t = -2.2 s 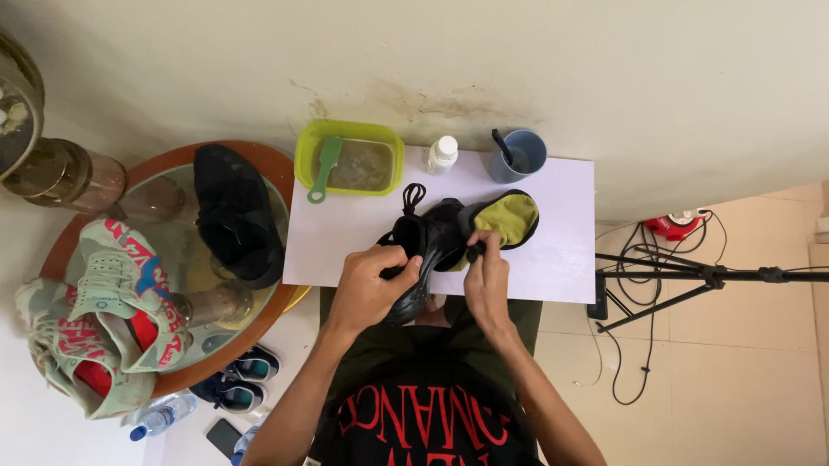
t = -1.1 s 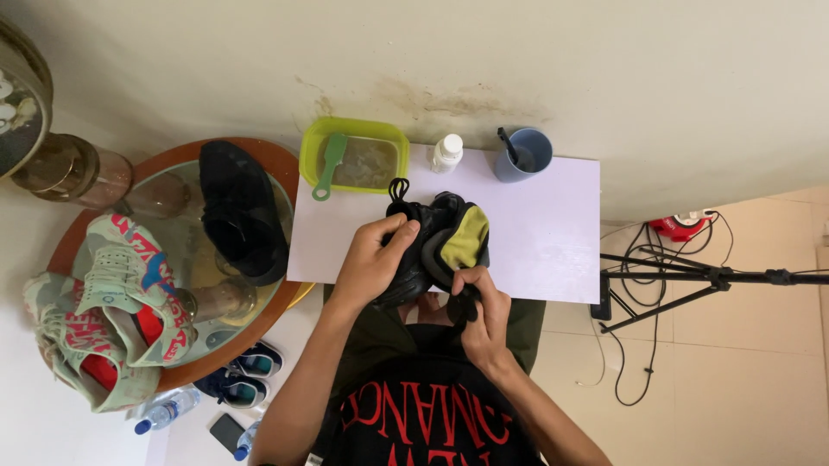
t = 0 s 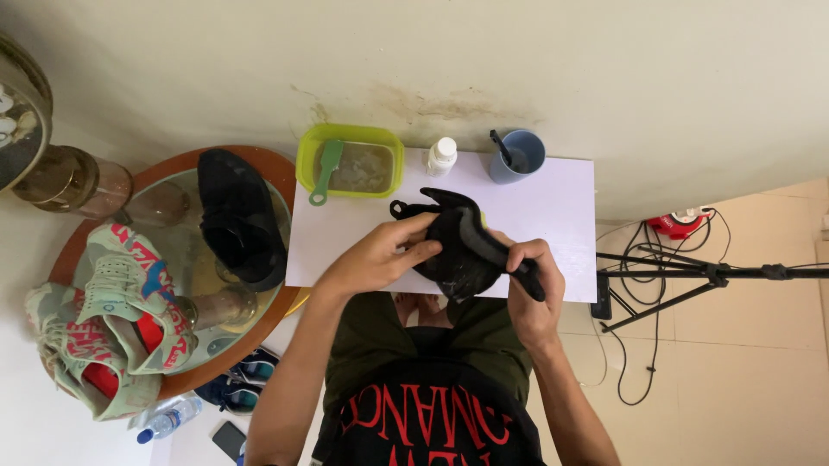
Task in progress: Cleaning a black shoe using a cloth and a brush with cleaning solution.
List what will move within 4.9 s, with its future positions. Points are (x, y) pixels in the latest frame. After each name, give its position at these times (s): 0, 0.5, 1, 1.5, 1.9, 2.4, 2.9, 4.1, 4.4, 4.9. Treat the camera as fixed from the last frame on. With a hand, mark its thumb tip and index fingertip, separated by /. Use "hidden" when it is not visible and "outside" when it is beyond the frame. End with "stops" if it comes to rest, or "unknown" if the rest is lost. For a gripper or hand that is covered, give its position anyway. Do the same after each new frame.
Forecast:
black lace-up sneaker: (447, 256) (442, 252) (434, 253) (449, 257) (436, 236) (432, 230) (425, 213) (404, 221) (395, 220) (378, 227)
grey and yellow cloth: (469, 230) (469, 226) (474, 236) (508, 239) (538, 215) (498, 223) (480, 223) (438, 210) (440, 204) (438, 212)
small black brush: (528, 278) (494, 313) (481, 326) (604, 258) (617, 224) (557, 249) (505, 271) (451, 236) (442, 241) (452, 251)
left hand: (435, 246)/(459, 226) (449, 225)/(467, 212) (448, 217)/(469, 215) (458, 222)/(471, 224) (415, 209)/(426, 197) (418, 204)/(440, 201) (417, 210)/(442, 202) (377, 215)/(394, 209) (369, 215)/(380, 216) (341, 239)/(351, 225)
right hand: (518, 262)/(510, 269) (506, 320)/(477, 292) (493, 314)/(469, 309) (579, 254)/(578, 259) (585, 227)/(591, 173) (525, 232)/(511, 208) (496, 235)/(504, 173) (439, 226)/(442, 223) (432, 235)/(434, 231) (444, 245)/(444, 245)

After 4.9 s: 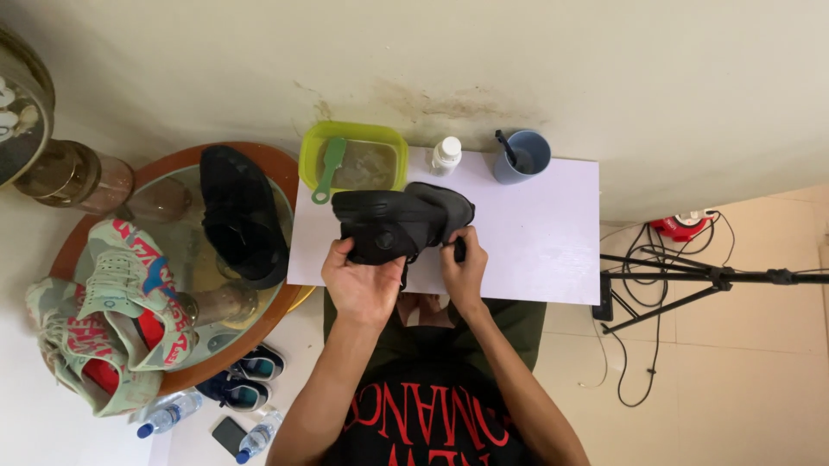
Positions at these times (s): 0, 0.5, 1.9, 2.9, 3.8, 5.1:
black lace-up sneaker: (386, 224) (370, 230) (387, 206) (400, 205) (436, 250) (436, 244)
grey and yellow cloth: (447, 210) (441, 202) (453, 218) (454, 223) (479, 234) (463, 245)
left hand: (349, 235)/(360, 222) (323, 242)/(329, 238) (350, 221)/(355, 211) (358, 213)/(369, 203) (458, 323)/(408, 321) (468, 315)/(416, 318)
right hand: (451, 243)/(452, 243) (447, 248)/(449, 247) (464, 237)/(455, 214) (461, 254)/(451, 230) (495, 234)/(489, 212) (469, 300)/(455, 264)

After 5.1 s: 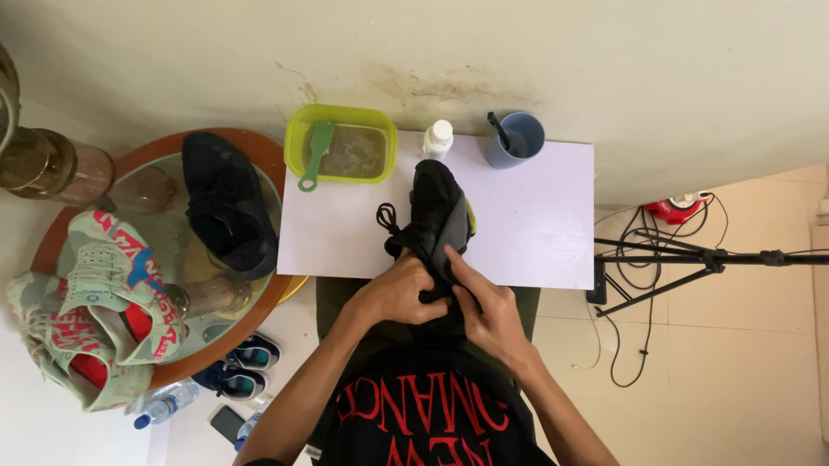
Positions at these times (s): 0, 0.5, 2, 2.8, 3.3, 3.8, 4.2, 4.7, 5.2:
grey and yellow cloth: (455, 233) (451, 228) (485, 245) (468, 239) (469, 238) (472, 238) (476, 237) (476, 235) (483, 235)
left hand: (461, 304)/(409, 308) (448, 298)/(404, 305) (417, 264)/(397, 274) (420, 263)/(403, 272) (423, 267)/(417, 267) (456, 271)/(430, 263) (451, 268)/(435, 257) (462, 270)/(434, 260) (478, 278)/(449, 261)
right hand: (462, 288)/(446, 252) (454, 271)/(440, 232) (508, 243)/(508, 216) (429, 276)/(406, 257) (437, 277)/(413, 259) (449, 278)/(432, 258) (463, 265)/(448, 241) (461, 265)/(445, 245) (473, 271)/(460, 252)

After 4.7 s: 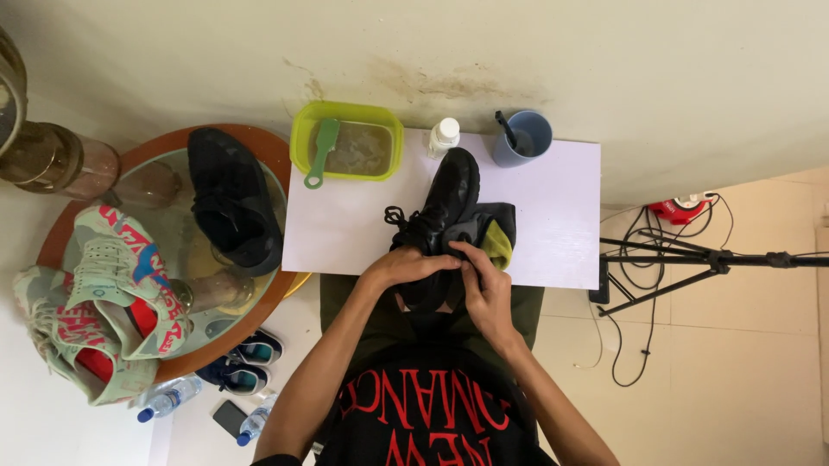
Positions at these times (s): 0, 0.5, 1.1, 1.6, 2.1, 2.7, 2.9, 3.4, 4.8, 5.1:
black lace-up sneaker: (438, 220) (444, 226) (455, 229) (450, 227) (446, 227) (441, 227) (438, 235) (416, 237) (404, 244) (403, 242)
grey and yellow cloth: (483, 234) (491, 234) (496, 237) (496, 228) (493, 227) (488, 240) (496, 234) (497, 226) stops
small black brush: hidden hidden hidden hidden hidden hidden hidden (518, 225) (471, 242) (477, 240)
left hand: (470, 269)/(440, 258) (485, 277)/(456, 259) (496, 272)/(472, 245) (491, 268)/(473, 233) (478, 266)/(470, 226) (462, 271)/(445, 276) (448, 279)/(441, 272) (417, 264)/(398, 261) (397, 252)/(393, 251) (396, 253)/(387, 244)
right hand: (468, 264)/(452, 243) (480, 269)/(467, 251) (505, 255)/(498, 233) (491, 250)/(473, 220) (490, 248)/(473, 212) (504, 252)/(491, 226) (519, 230)/(514, 200) (506, 209)/(502, 199) (448, 244)/(447, 240) (449, 241)/(451, 238)

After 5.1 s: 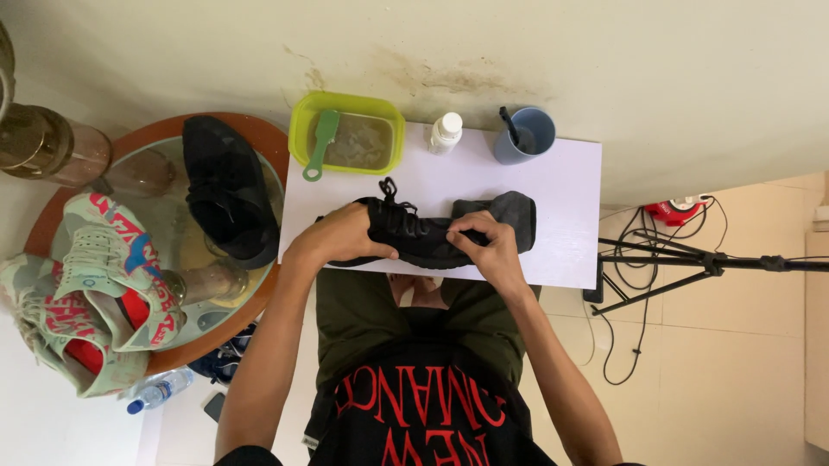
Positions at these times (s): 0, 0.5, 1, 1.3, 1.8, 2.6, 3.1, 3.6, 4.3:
black lace-up sneaker: (402, 238) (390, 236) (392, 236) (391, 231) (407, 233) (385, 215) (386, 215) (389, 213) (391, 226)
green scrub brush: (321, 142) (321, 136) (332, 133) (335, 133) (401, 209) (416, 231) (425, 235) (419, 226) (400, 225)
left hand: (394, 249)/(385, 239) (327, 144)/(311, 131) (328, 145)/(328, 132) (334, 143)/(334, 124) (401, 211)/(405, 202) (412, 243)/(418, 234) (418, 249)/(423, 241) (412, 236)/(420, 227) (395, 234)/(395, 221)

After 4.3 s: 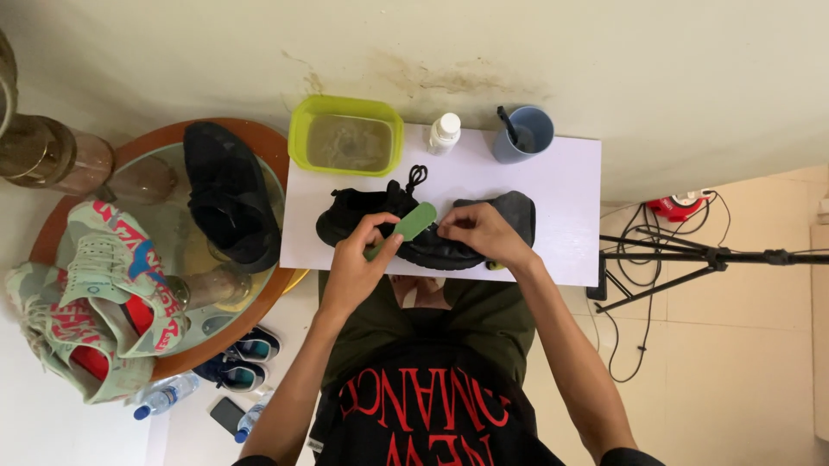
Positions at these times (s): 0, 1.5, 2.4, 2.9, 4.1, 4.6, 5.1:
green scrub brush: (404, 228) (444, 256) (449, 256) (433, 254) (334, 189) (318, 137) (323, 138)
left hand: (399, 236)/(399, 223) (435, 255)/(431, 259) (443, 255)/(436, 258) (424, 255)/(420, 255) (323, 197)/(326, 197) (317, 149)/(314, 138) (358, 152)/(346, 140)
right hand: (443, 231)/(441, 235) (444, 240)/(434, 234) (446, 240)/(439, 235) (444, 236)/(439, 235) (448, 237)/(449, 239) (449, 225)/(448, 229) (451, 211)/(449, 213)

